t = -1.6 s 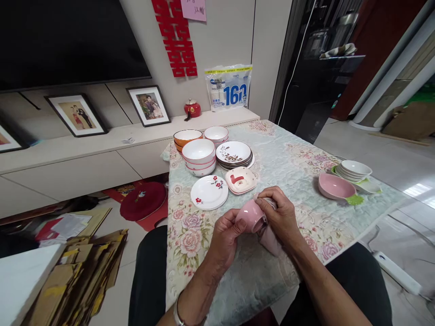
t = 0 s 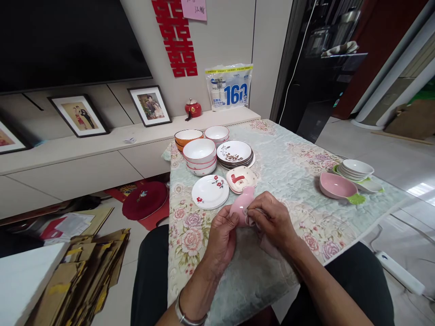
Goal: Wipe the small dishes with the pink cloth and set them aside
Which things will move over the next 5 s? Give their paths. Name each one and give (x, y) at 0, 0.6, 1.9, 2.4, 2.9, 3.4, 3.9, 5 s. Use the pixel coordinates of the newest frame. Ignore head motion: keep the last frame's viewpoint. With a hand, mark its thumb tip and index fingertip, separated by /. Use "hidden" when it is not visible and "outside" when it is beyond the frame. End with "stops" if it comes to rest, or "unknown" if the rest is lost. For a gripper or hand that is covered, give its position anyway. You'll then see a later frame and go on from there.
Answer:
pink dish with green leaf handle: (242, 207) (247, 213) (248, 215) (250, 215) (249, 213) (245, 213) (243, 211) (233, 211)
left hand: (241, 213)/(241, 205) (246, 216)/(246, 211) (250, 221)/(249, 215) (249, 222)/(247, 215) (246, 221)/(244, 212) (247, 217)/(248, 206) (240, 213)/(240, 203) (235, 209)/(232, 205)
right hand: (251, 208)/(250, 213) (256, 202)/(255, 206) (255, 202)/(257, 206) (261, 197)/(260, 200) (262, 195)/(259, 199) (257, 202)/(254, 203) (259, 194)/(254, 197) (247, 209)/(239, 207)

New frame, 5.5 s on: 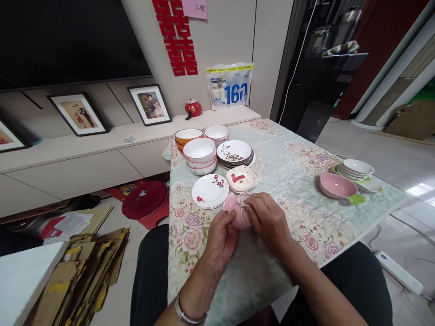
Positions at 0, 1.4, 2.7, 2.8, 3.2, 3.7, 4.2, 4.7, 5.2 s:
pink dish with green leaf handle: (237, 211) (247, 217) (260, 222) (261, 222) (249, 223) (256, 219) (250, 211) (245, 213) (249, 214)
pale pink cloth: (261, 242) (271, 237) (281, 241) (283, 241) (272, 249) (277, 241) (271, 245) (268, 247) (270, 242)
left hand: (239, 211)/(236, 207) (245, 216)/(242, 209) (252, 223)/(246, 223) (255, 224)/(250, 226) (258, 225)/(254, 228) (247, 220)/(244, 220) (238, 211)/(238, 211) (243, 214)/(242, 214) (252, 221)/(248, 223)
right hand: (249, 207)/(243, 208) (259, 196)/(255, 202) (264, 192)/(272, 206) (264, 192)/(274, 207) (253, 204)/(258, 218) (268, 194)/(265, 206) (262, 205)/(253, 191) (253, 204)/(243, 191) (245, 213)/(235, 202)

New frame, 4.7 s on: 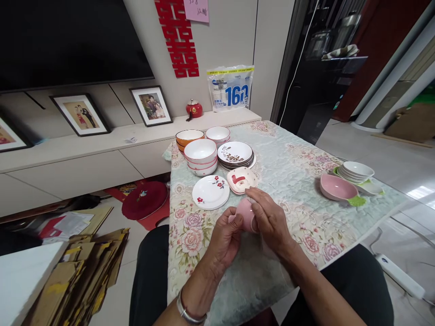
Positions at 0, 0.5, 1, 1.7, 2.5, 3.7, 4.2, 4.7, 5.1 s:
pink dish with green leaf handle: (245, 215) (250, 215) (255, 215) (255, 223) (250, 209) (242, 205) (238, 206) stops
pale pink cloth: (268, 248) (270, 243) (272, 239) (272, 245) (264, 243) (257, 239) stops
left hand: (244, 215)/(242, 215) (253, 222)/(249, 224) (251, 223)/(247, 223) (254, 227)/(250, 232) (241, 216)/(244, 211) (236, 210)/(240, 204) (232, 208)/(235, 202) (233, 207)/(236, 202) (236, 209)/(238, 204)
right hand: (254, 205)/(244, 192) (246, 214)/(235, 203) (269, 192)/(259, 196) (265, 202)/(256, 204) (272, 201)/(262, 187) (250, 211)/(245, 197) (247, 211)/(244, 200) (250, 210)/(244, 210) (252, 209)/(248, 211)

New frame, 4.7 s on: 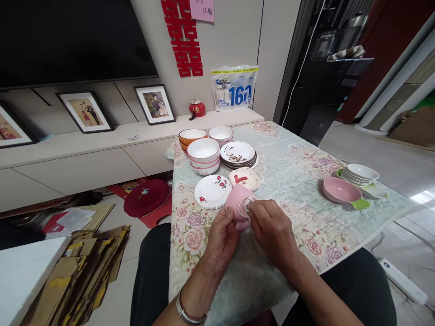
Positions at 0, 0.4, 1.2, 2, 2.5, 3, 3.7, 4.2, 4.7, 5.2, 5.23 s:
pink dish with green leaf handle: (240, 206) (240, 207) (240, 210) (243, 212) (243, 214) (245, 215) (250, 215) (256, 211) (248, 219) stops
pale pink cloth: (258, 240) (258, 241) (257, 239) (265, 247) (257, 240) (259, 242) (270, 241) (276, 232) (269, 237) stops
left hand: (236, 208)/(238, 202) (239, 209)/(240, 204) (240, 210)/(240, 214) (240, 210)/(239, 212) (241, 211)/(240, 216) (245, 213)/(246, 219) (251, 220)/(249, 224) (253, 219)/(252, 221) (248, 220)/(246, 222) (253, 220)/(251, 221) (254, 221)/(250, 223)
right hand: (252, 211)/(246, 211) (254, 210)/(250, 211) (252, 209)/(246, 209) (257, 213)/(252, 216) (255, 207)/(249, 208) (251, 205)/(246, 206) (259, 200)/(255, 200) (268, 190)/(265, 198) (258, 199)/(255, 203) stops

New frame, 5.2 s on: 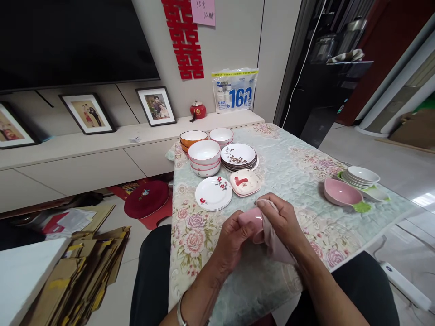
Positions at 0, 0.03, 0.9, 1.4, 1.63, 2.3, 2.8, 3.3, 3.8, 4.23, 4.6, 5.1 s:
pink dish with green leaf handle: (252, 224) (251, 225) (252, 221) (242, 213) (241, 213) (237, 214) (235, 213) (237, 213) (238, 213) (238, 213) (237, 211) (235, 208)
pale pink cloth: (275, 241) (274, 241) (276, 239) (256, 240) (258, 243) (253, 242) (251, 244) (254, 249) (253, 248) (253, 248) (253, 239) (249, 242)
left hand: (255, 223)/(252, 223) (255, 223)/(251, 226) (247, 215)/(250, 211) (235, 208)/(234, 198) (235, 208)/(234, 199) (235, 209)/(235, 200) (235, 209)/(236, 205) (238, 210)/(238, 204) (239, 210)/(240, 205) (237, 209)/(238, 203) (239, 210)/(239, 200) (235, 208)/(233, 199)
right hand: (260, 200)/(258, 208) (259, 202)/(257, 209) (263, 195)/(268, 210) (251, 208)/(249, 190) (249, 211)/(247, 189) (252, 211)/(241, 206) (245, 217)/(236, 217) (249, 216)/(243, 220) (249, 216)/(243, 219) (249, 217)/(244, 220) (255, 208)/(248, 208) (248, 213)/(242, 214)

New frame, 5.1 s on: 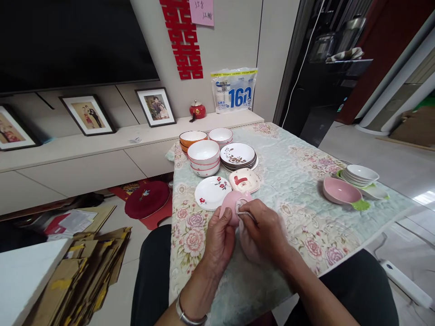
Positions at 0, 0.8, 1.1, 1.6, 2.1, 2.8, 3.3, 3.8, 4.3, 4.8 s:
pink dish with green leaf handle: (234, 207) (254, 218) (249, 215) (245, 216) (241, 217) (243, 218) (245, 217) (244, 216) (245, 214) (244, 222)
pale pink cloth: (248, 241) (272, 248) (270, 249) (269, 249) (268, 239) (259, 240) (254, 241) (247, 236) (274, 220) (245, 217)
left hand: (234, 207)/(232, 199) (262, 238)/(273, 229) (257, 229)/(259, 218) (245, 219)/(239, 201) (240, 224)/(234, 202) (248, 232)/(244, 203) (249, 232)/(246, 204) (236, 207)/(240, 198) (233, 207)/(235, 197) (236, 208)/(241, 200)
right hand: (247, 212)/(242, 214) (257, 204)/(253, 191) (260, 206)/(255, 190) (255, 205)/(255, 192) (266, 196)/(260, 187) (255, 214)/(246, 209) (247, 220)/(242, 226) (246, 218)/(241, 220) (245, 232)/(243, 234) (246, 214)/(238, 213)

